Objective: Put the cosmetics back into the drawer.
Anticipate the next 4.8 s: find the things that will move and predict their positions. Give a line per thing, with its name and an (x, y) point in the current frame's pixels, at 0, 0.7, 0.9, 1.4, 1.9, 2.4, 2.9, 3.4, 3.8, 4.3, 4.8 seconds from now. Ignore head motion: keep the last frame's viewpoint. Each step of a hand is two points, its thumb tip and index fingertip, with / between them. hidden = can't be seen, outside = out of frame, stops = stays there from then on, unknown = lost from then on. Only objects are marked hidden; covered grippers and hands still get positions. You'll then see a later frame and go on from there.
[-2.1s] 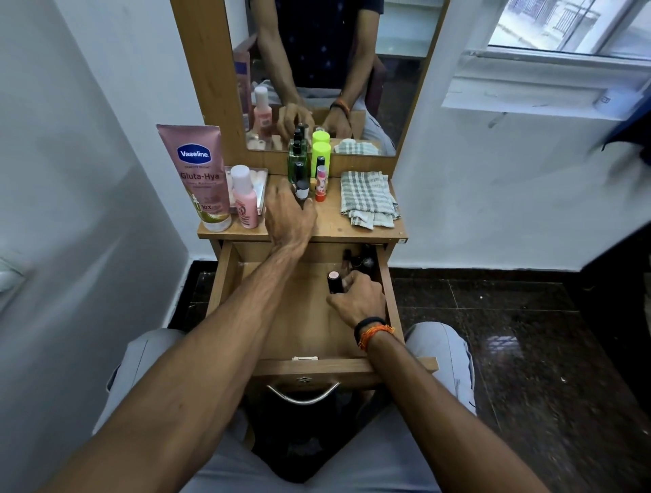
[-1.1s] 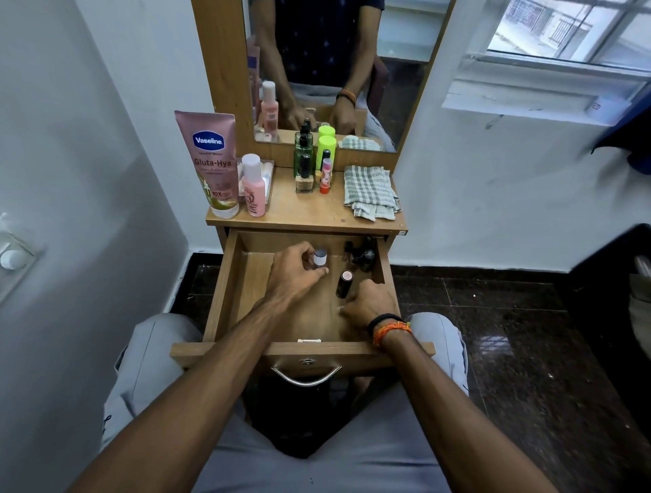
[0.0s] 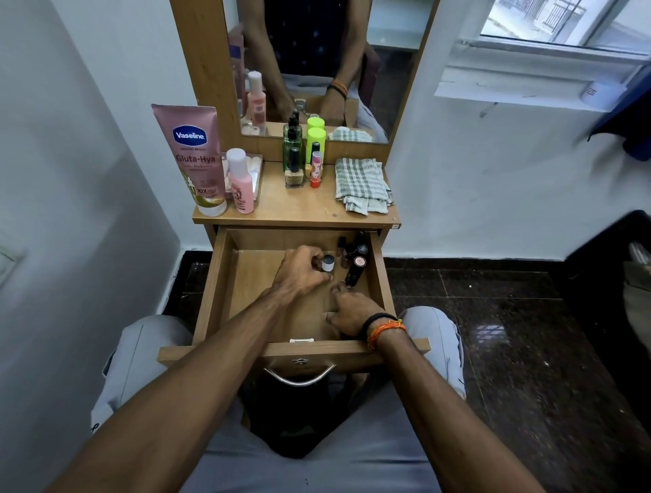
black lipstick with pink end: (356, 270) (365, 266) stops
nail polish with grey cap: (325, 264) (340, 264) (348, 264) stops
pink and red lip balm: (315, 171) (315, 171) (315, 171) (315, 171) (315, 171) (315, 171) (315, 171) (315, 171) (316, 166) (326, 167) (340, 233)
left hand: (330, 277)/(325, 271) (344, 275)/(340, 271) (348, 275)/(346, 269) (345, 277)/(343, 270) (338, 276)/(339, 269) (335, 268)/(333, 263) (312, 217)/(309, 216) (295, 187)/(283, 175) (297, 181)/(284, 167) (306, 177)/(281, 165) (309, 182)/(291, 171)
right hand: (324, 313)/(332, 286) (337, 303)/(341, 300) (339, 302)/(342, 301) (341, 300)/(342, 305) (341, 297)/(340, 302) (337, 290)/(338, 300) (328, 226)/(324, 218) (314, 184)/(322, 177) (304, 176)/(318, 176) (316, 177)/(322, 179) (330, 243)/(337, 242)

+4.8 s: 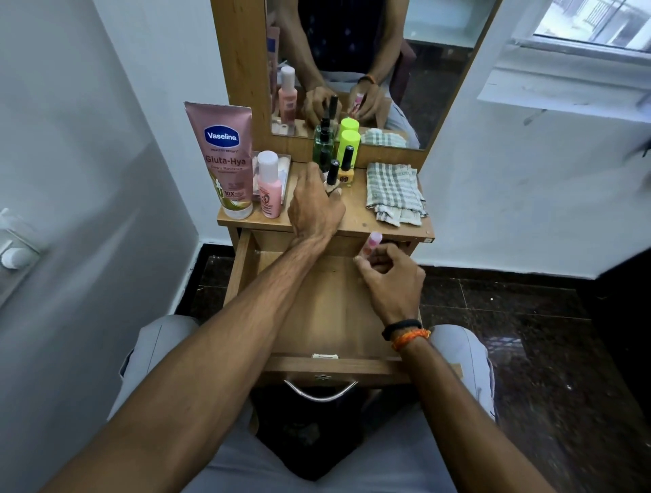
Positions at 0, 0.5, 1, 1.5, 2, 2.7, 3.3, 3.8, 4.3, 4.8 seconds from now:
pink and red lip balm: (370, 246) (365, 294) (371, 300) (369, 305) (370, 303) (397, 296) (396, 294) (396, 293) stops
beige nail polish with black cap: (332, 179) (341, 256) (348, 282) (352, 285) (350, 294) (364, 293) (377, 290) stops
left hand: (340, 188)/(322, 176) (347, 269)/(332, 258) (353, 299)/(341, 284) (355, 303)/(351, 287) (356, 300)/(347, 295) (372, 294)/(367, 286) (384, 291)/(383, 276) (386, 292)/(386, 276) (376, 257)/(369, 251) (335, 179)/(330, 155)
right hand: (359, 256)/(366, 255) (365, 303)/(368, 303) (367, 301)/(374, 304) (377, 304)/(386, 284) (370, 299)/(373, 285) (399, 296)/(409, 284) (395, 295)/(404, 285) (396, 295)/(401, 284) (403, 266)/(408, 260) (364, 165)/(367, 152)

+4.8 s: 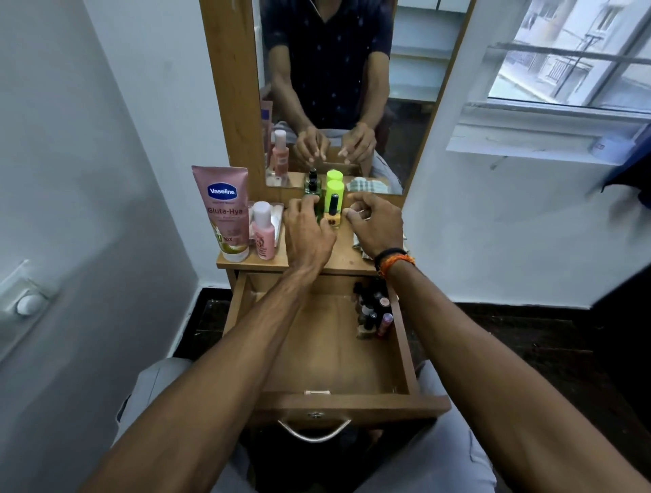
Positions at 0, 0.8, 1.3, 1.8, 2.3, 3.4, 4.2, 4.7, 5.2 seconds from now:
yellow nail polish with black cap: (333, 212) (333, 212) (334, 213) (339, 216) (353, 256) (380, 337) stops
small dark bottle with white label: (314, 214) (317, 209) (316, 213) (320, 217) (319, 268) (359, 336) (362, 337) stops
left hand: (322, 223)/(317, 203) (321, 218)/(316, 200) (317, 217)/(316, 208) (322, 222)/(322, 213) (329, 273)/(322, 263) (371, 344)/(365, 327) (368, 341)/(367, 325) (355, 337)/(360, 333) (335, 257)/(335, 250)
right hand: (347, 211)/(349, 199) (332, 209)/(337, 199) (333, 212)/(338, 197) (340, 210)/(348, 199) (365, 247)/(372, 242) (385, 336)/(386, 323) (385, 333)/(387, 325) (386, 335)/(388, 322) (367, 261)/(366, 255)

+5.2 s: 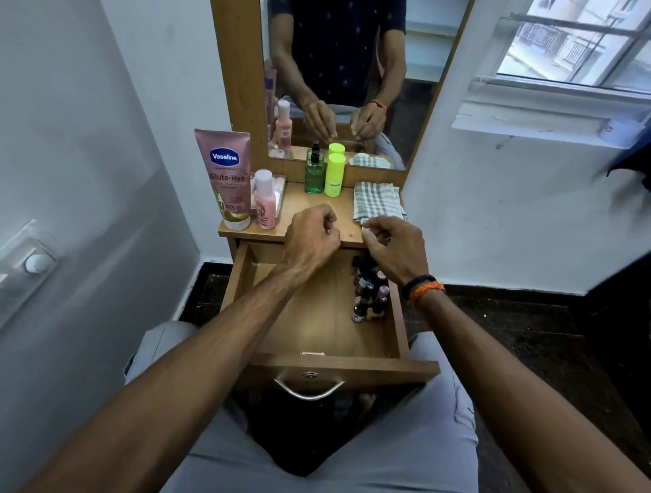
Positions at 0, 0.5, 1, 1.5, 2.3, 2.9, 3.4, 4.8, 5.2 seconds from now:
green bottle with black cap: (314, 175) (314, 175) (318, 168) (316, 175) (330, 211) (320, 275) (341, 319) (361, 324) (361, 324)
neon yellow-green bottle: (334, 175) (334, 175) (335, 177) (336, 179) (351, 210) (347, 277) (370, 319) (381, 323) (381, 323)
left hand: (335, 228)/(335, 221) (318, 181)/(312, 147) (315, 176)/(316, 155) (320, 174)/(317, 162) (330, 208)/(330, 187) (320, 271)/(318, 241) (342, 317)/(340, 287) (361, 326)/(360, 303) (361, 327)/(360, 301)
right hand: (366, 232)/(365, 227) (334, 176)/(340, 144) (328, 175)/(333, 153) (331, 175)/(341, 153) (347, 202)/(361, 192) (346, 278)/(356, 257) (368, 321)/(374, 295) (378, 325)/(384, 301) (378, 325)/(385, 298)

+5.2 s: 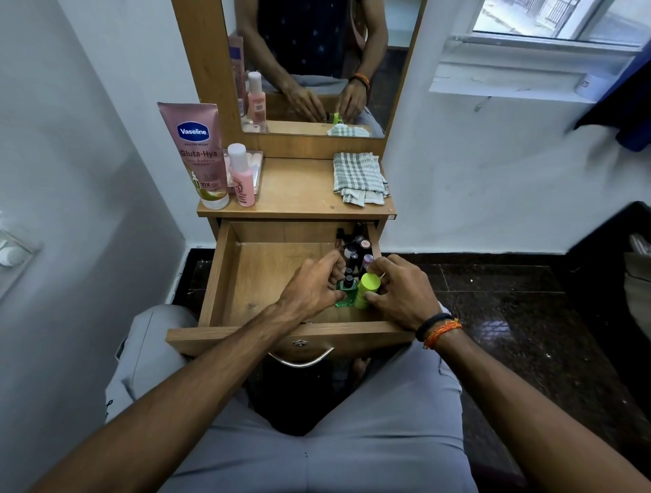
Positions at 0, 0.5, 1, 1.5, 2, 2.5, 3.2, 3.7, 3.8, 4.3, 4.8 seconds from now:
pink bottle with white cap: (242, 176) (242, 176) (242, 176) (242, 176) (244, 174) (304, 203) (332, 247) (341, 283) (339, 285) (325, 266) (324, 258)
left hand: (347, 295)/(345, 270) (346, 296)/(341, 266) (308, 252)/(298, 234) (239, 206)/(231, 198) (230, 200)/(220, 197) (278, 236)/(270, 221) (315, 279)/(311, 259) (313, 298)/(316, 287) (315, 303)/(317, 290) (325, 277)/(318, 270) (325, 260)/(316, 255)
right hand: (364, 291)/(369, 265) (361, 296)/(368, 266) (344, 246)/(354, 239) (248, 186)/(258, 166) (236, 173)/(248, 155) (295, 201)/(310, 165) (333, 241)/(345, 228) (360, 278)/(360, 264) (357, 277)/(359, 262) (326, 240)/(325, 230) (328, 237)/(327, 225)

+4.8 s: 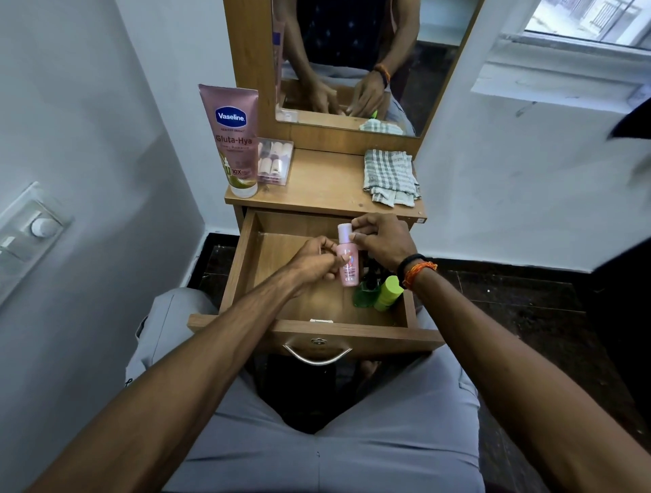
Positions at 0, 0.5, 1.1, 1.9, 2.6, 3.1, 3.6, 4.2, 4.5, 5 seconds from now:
pink bottle with white cap: (348, 256) (341, 252) (349, 262) (353, 263) (345, 271) (345, 271) (345, 271) (345, 271) (345, 271) hidden
pink Vaseline lotion tube: (234, 140) (234, 140) (234, 140) (234, 140) (234, 140) (233, 140) (241, 135) (307, 209) (316, 256) (310, 291)
left hand: (349, 258)/(340, 253) (338, 256)/(338, 251) (352, 258)/(343, 256) (354, 260)/(345, 256) (306, 224)/(298, 222) (260, 175)/(216, 156) (254, 175)/(223, 156) (290, 250)/(279, 213) (287, 281)/(290, 246) (283, 295)/(286, 268)
right hand: (355, 236)/(354, 223) (356, 237)/(355, 228) (375, 236)/(375, 231) (376, 238)/(375, 234) (323, 212)/(321, 209) (248, 147)/(266, 127) (248, 123)/(260, 125) (330, 205)/(335, 205) (346, 233)/(349, 231) (333, 274)/(331, 270)

